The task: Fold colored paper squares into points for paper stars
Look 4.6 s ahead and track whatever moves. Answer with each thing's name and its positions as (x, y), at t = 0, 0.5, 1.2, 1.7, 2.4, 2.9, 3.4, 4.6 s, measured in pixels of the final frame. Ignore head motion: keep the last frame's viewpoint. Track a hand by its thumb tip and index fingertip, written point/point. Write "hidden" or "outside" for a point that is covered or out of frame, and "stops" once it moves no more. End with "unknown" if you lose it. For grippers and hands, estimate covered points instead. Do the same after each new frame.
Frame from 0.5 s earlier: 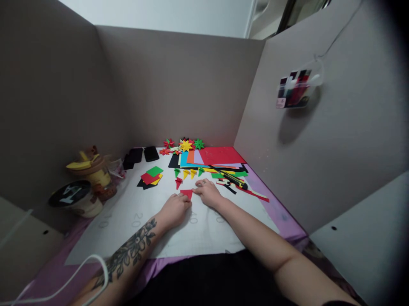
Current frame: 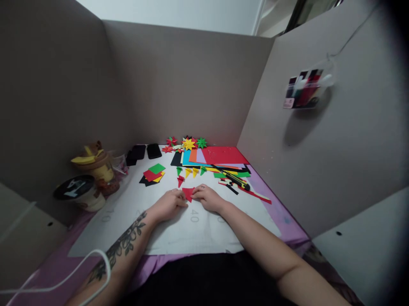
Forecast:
left hand: (182, 203)/(189, 208) (185, 196)/(187, 197) (186, 199)/(186, 201) (188, 194)/(185, 197) (187, 194)/(185, 196) (186, 194)/(185, 197) (187, 194)/(185, 197) (181, 190)/(182, 189)
right hand: (197, 197)/(190, 199) (197, 198)/(189, 200) (193, 205)/(187, 205) (195, 205)/(189, 208) (196, 203)/(188, 204) (194, 204)/(188, 206) stops

